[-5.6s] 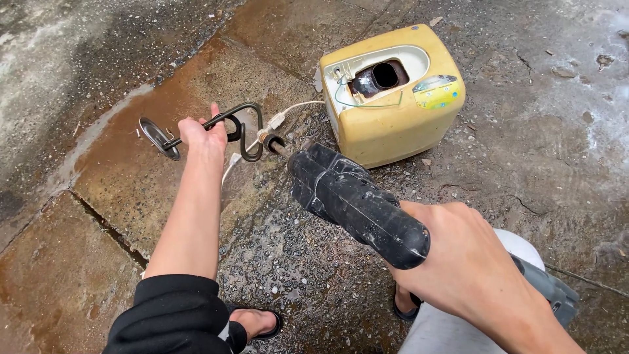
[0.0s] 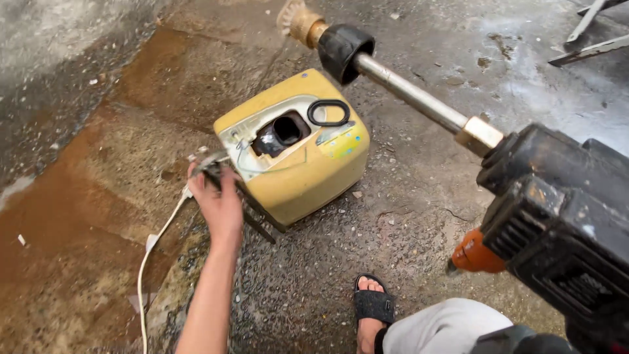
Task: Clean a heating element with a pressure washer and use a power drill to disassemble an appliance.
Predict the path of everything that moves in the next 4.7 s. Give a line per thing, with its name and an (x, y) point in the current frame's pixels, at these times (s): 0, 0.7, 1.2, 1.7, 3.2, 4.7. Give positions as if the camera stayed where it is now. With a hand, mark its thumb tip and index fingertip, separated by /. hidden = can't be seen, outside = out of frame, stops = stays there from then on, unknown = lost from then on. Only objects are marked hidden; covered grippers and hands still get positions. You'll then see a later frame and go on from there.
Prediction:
black cordless pressure washer gun: hidden (460, 161) (395, 272) (366, 341) outside outside
looped metal heating element with oval flange: (234, 192) (223, 331) (215, 344) (134, 351) (130, 292) (127, 278)
left hand: (231, 175)/(215, 169) (193, 310)/(205, 309) (232, 348)/outside (138, 336)/(132, 329) (69, 248)/(102, 241) (100, 262)/(129, 247)

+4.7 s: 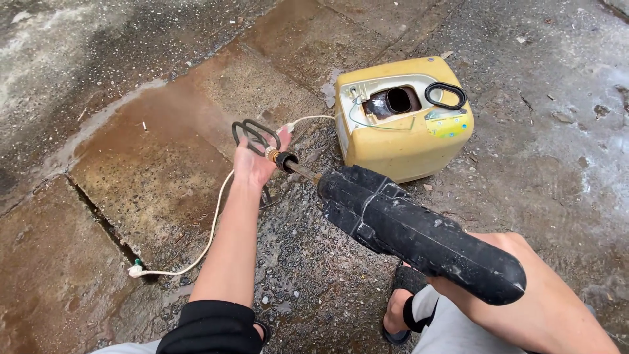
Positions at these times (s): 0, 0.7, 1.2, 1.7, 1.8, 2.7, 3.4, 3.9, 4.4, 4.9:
black cordless pressure washer gun: (398, 222) (385, 223) (382, 222) (380, 230) (379, 229) (366, 246) (396, 234) (419, 226) (411, 236) (390, 242)
looped metal heating element with oval flange: (255, 152) (261, 170) (253, 147) (266, 159) (268, 158) (270, 152) (241, 144) (199, 145) (208, 145) (219, 111)
left hand: (245, 132)/(265, 130) (284, 142)/(278, 148) (264, 144)/(251, 150) (256, 150)/(252, 151) (255, 158)/(250, 154) (242, 163)/(253, 163) (215, 166)/(216, 165) (166, 168)/(172, 163) (173, 161)/(174, 160) (206, 134)/(185, 106)
right hand: (433, 272)/(444, 287) (428, 274)/(434, 285) (427, 275)/(402, 316) (431, 287)/(407, 320) (434, 286)/(407, 319) (427, 300)/(445, 299) (457, 295)/(426, 314) (467, 290)/(464, 299) (464, 296)/(425, 312) (447, 302)/(426, 318)

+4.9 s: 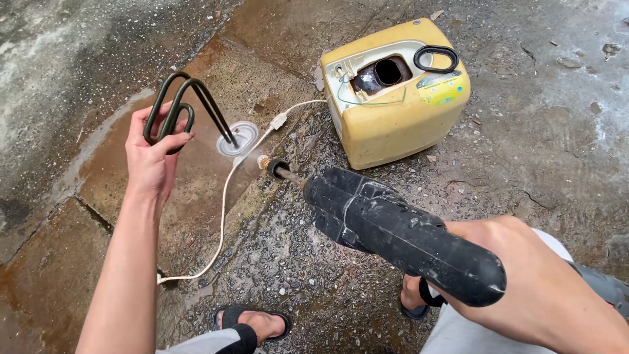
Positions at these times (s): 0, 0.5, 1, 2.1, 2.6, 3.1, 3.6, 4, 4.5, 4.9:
black cordless pressure washer gun: (383, 224) (370, 229) (370, 235) (369, 236) (375, 240) (377, 233) (368, 238) (360, 243) (362, 243) (380, 253)
looped metal heating element with oval flange: (197, 113) (226, 140) (222, 157) (240, 130) (252, 141) (268, 142) (252, 141) (238, 156) (236, 143) (224, 142)
left hand: (188, 138)/(162, 113) (210, 168)/(205, 130) (204, 182)/(208, 154) (228, 155)/(215, 126) (249, 129)/(236, 125) (252, 137)/(253, 139) (247, 136)/(235, 150) (245, 135)/(236, 146) (235, 135)/(230, 145) (183, 141)/(223, 154)
right hand: (447, 279)/(427, 297) (415, 301)/(429, 291) (417, 298)/(430, 289) (427, 300)/(429, 299) (445, 297)/(425, 307) (452, 292)/(427, 300) (433, 298)/(429, 298) (427, 297)/(440, 294) (435, 292)/(448, 290) (454, 302)/(439, 301)

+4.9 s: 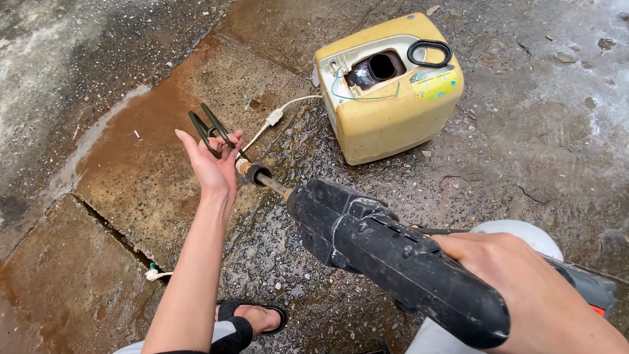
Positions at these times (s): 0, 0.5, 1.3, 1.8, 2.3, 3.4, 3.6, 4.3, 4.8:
black cordless pressure washer gun: (371, 246) (390, 249) (391, 257) (391, 252) (407, 251) (399, 257) (392, 255) (370, 259) (366, 259)
looped metal heating element with oval flange: (220, 138) (219, 133) (217, 135) (219, 149) (211, 137) (221, 149) (236, 143) (238, 148) (245, 146)
left hand: (180, 136)/(219, 149) (204, 128)/(225, 146) (221, 134)/(225, 146) (224, 122)/(225, 134) (238, 125)/(223, 132) (180, 122)/(215, 131) (207, 129)/(226, 138) (216, 136)/(230, 135) (227, 142)/(240, 144)
right hand: (443, 293)/(429, 293) (443, 288)/(411, 299) (443, 294)/(414, 265) (434, 306)/(411, 300) (457, 303)/(423, 298) (445, 305)/(410, 305) (439, 296)/(417, 289) (435, 331)/(439, 297) (455, 317)/(428, 281)

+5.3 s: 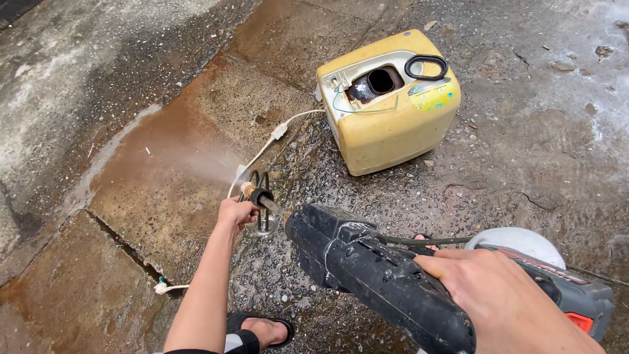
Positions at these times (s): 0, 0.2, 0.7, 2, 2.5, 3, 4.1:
black cordless pressure washer gun: (362, 267) (357, 273) (408, 232) (409, 230) (412, 228) (402, 234) (403, 260)
looped metal heating element with oval flange: (259, 199) (259, 210) (239, 193) (230, 221) (264, 210) (280, 242) (283, 260)
left hand: (255, 209)/(255, 206) (261, 208)/(259, 211) (237, 191)/(219, 197) (192, 186)/(221, 198) (239, 191)/(255, 188) (258, 242)/(268, 232) (263, 248)/(262, 250)
right hand: (447, 328)/(422, 285) (423, 332)/(424, 306) (457, 287)/(449, 224) (460, 290)/(452, 225) (462, 290)/(456, 222) (454, 294)/(444, 226) (459, 304)/(429, 296)

